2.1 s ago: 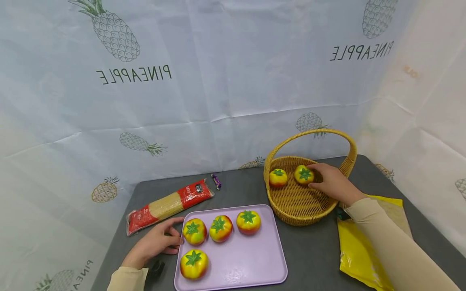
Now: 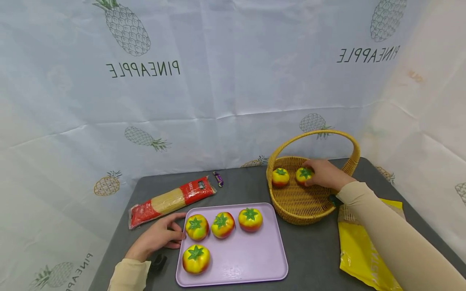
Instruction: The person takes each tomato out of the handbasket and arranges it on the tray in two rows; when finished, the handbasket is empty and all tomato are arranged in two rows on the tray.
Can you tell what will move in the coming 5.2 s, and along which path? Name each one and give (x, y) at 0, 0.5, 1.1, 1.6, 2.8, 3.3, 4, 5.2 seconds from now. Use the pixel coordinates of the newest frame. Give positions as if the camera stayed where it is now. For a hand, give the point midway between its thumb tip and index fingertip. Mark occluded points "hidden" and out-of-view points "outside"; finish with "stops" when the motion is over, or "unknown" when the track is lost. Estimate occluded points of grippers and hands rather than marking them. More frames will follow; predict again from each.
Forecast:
yellow-red tomato with green top: (305, 176) (305, 176) (292, 185) (257, 220) (228, 254) stops
right hand: (304, 176) (304, 175) (292, 188) (255, 224) (225, 260) (225, 260) (225, 260) (227, 255)

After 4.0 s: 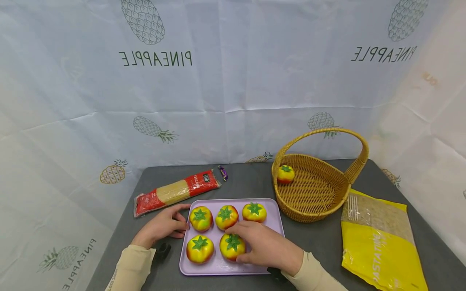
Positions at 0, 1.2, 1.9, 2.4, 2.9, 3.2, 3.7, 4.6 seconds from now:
right hand: (230, 253) (232, 248) (272, 209) (293, 177) (292, 172) (290, 172) (287, 173) (291, 176)

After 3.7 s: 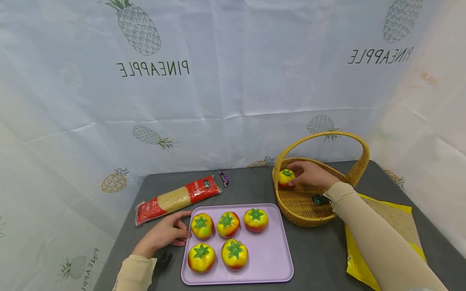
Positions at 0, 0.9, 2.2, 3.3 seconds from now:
yellow-red tomato with green top: (287, 179) (289, 180) (273, 237) (265, 253)
right hand: (288, 177) (292, 180) (275, 238) (267, 255)

